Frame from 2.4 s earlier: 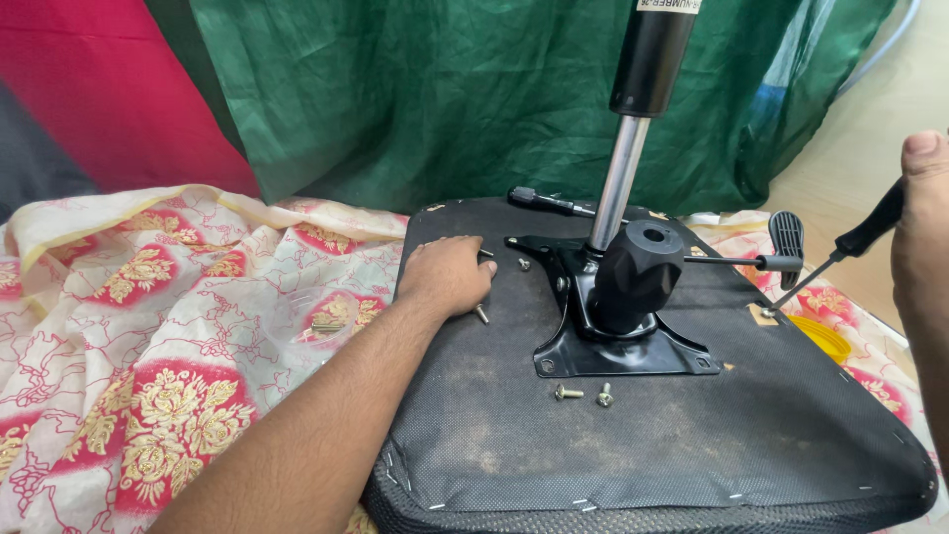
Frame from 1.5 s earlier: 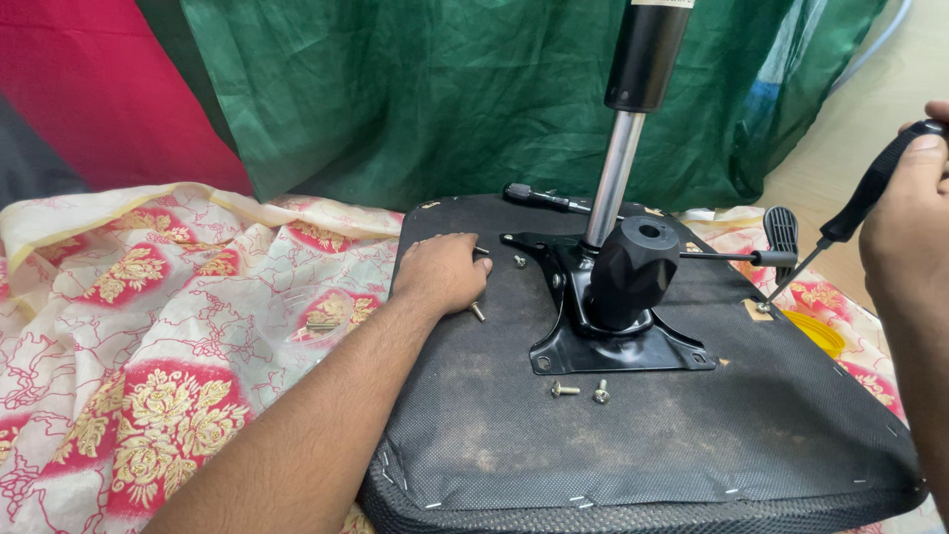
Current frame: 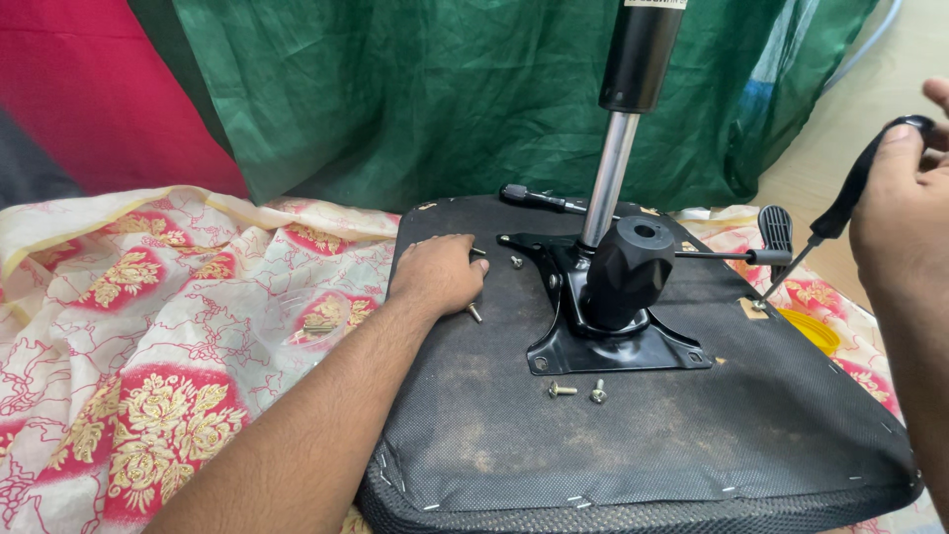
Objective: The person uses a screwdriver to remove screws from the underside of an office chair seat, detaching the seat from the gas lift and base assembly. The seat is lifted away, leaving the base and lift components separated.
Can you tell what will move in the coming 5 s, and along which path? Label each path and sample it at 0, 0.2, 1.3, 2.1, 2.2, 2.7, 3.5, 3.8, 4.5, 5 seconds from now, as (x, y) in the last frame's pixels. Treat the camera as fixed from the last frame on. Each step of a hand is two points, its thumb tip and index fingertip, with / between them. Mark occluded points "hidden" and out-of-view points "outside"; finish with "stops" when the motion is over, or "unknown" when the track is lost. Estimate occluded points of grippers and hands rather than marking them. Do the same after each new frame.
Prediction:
right hand: (909, 141)/(924, 106) (902, 143)/(912, 121) (904, 143)/(919, 125) (895, 138)/(919, 107) (900, 137)/(923, 109) (919, 141)/(937, 103) (885, 144)/(903, 118) (908, 131)/(915, 104) (888, 129)/(912, 114) (912, 126)/(917, 113)

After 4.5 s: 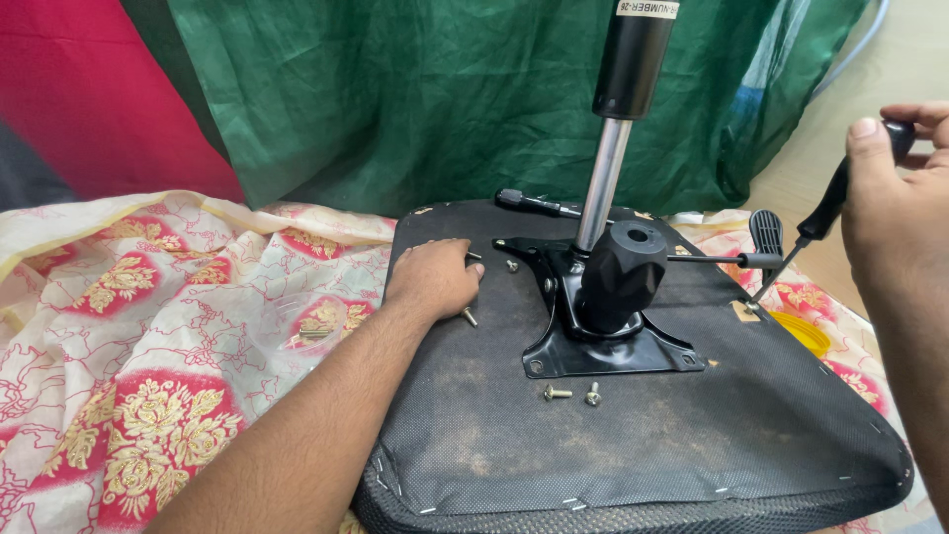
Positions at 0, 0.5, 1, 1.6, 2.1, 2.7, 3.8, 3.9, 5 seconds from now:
black-handled screwdriver: (823, 218) (829, 217) (831, 218) (803, 215) (801, 219) (798, 218) (811, 217) stops
right hand: (870, 135)/(893, 121) (893, 132)/(898, 120) (904, 128)/(899, 109) (856, 141)/(869, 113) (840, 140)/(866, 117) (819, 127)/(846, 121) (843, 141)/(867, 124) (851, 139)/(867, 116) (842, 131)/(868, 118)

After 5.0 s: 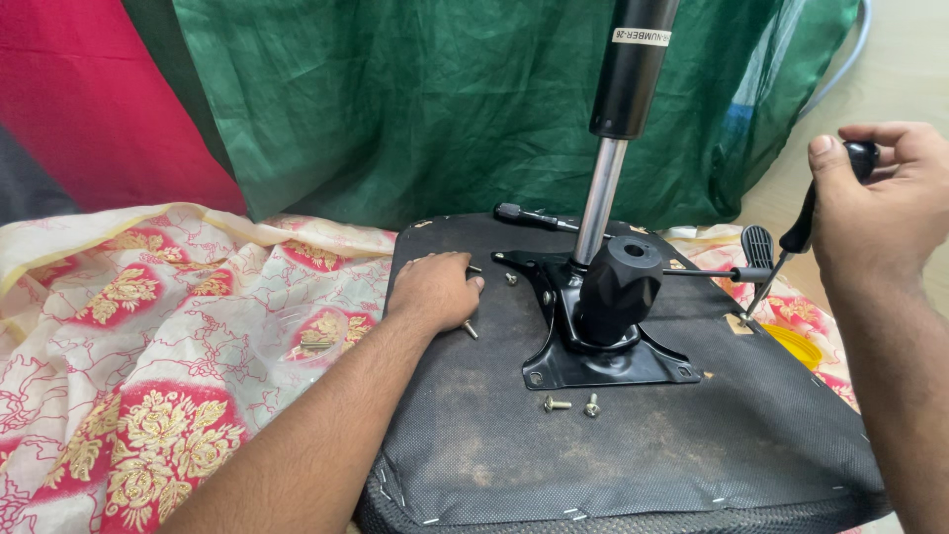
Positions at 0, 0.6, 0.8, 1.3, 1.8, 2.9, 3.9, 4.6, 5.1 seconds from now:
right hand: (827, 152)/(852, 140) (834, 147)/(858, 140) (867, 150)/(878, 122) (851, 151)/(863, 131) (851, 149)/(866, 128) (850, 154)/(876, 131) (863, 156)/(878, 142) (856, 150)/(845, 146) (846, 160)/(850, 145)

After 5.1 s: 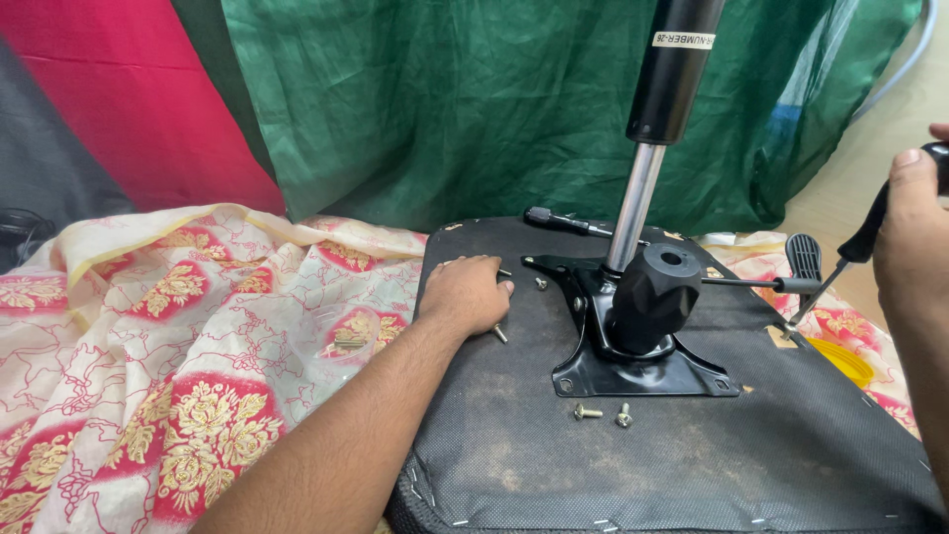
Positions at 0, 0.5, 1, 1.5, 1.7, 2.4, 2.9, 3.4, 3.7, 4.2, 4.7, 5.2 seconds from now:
right hand: (910, 164)/(914, 148) (921, 152)/(932, 140) (912, 160)/(931, 147) (923, 151)/(933, 148) (926, 150)/(924, 148) (928, 149)/(937, 136) (943, 157)/(919, 156) (927, 148)/(942, 134) (914, 153)/(938, 136) (909, 156)/(925, 137) (916, 158)/(925, 138) (920, 144)/(934, 133)

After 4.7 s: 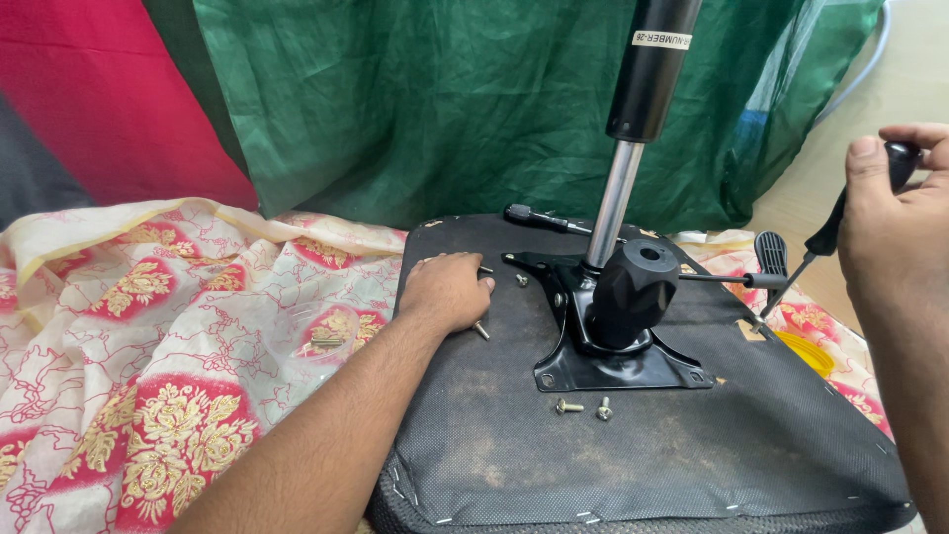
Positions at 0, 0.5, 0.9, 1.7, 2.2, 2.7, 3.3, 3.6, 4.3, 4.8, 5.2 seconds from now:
right hand: (875, 162)/(883, 143) (879, 149)/(891, 138) (893, 149)/(898, 125) (873, 148)/(891, 137) (870, 150)/(893, 138) (861, 148)/(884, 140) (874, 150)/(891, 143) (875, 157)/(891, 142) (853, 151)/(891, 138) (860, 158)/(895, 141) (867, 159)/(895, 134)

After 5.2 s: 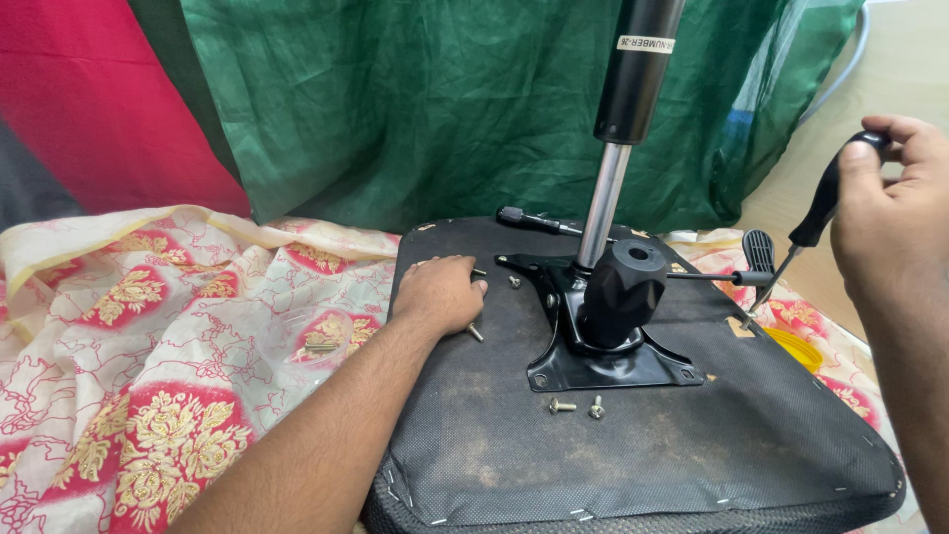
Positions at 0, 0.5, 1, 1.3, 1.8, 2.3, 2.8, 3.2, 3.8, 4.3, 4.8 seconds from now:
right hand: (848, 154)/(875, 129) (869, 142)/(877, 115) (886, 148)/(886, 121) (852, 150)/(871, 130) (849, 144)/(873, 132) (846, 150)/(869, 137) (855, 138)/(875, 131) (873, 144)/(881, 123) (852, 160)/(878, 133) (863, 150)/(878, 125) (885, 147)/(893, 118)

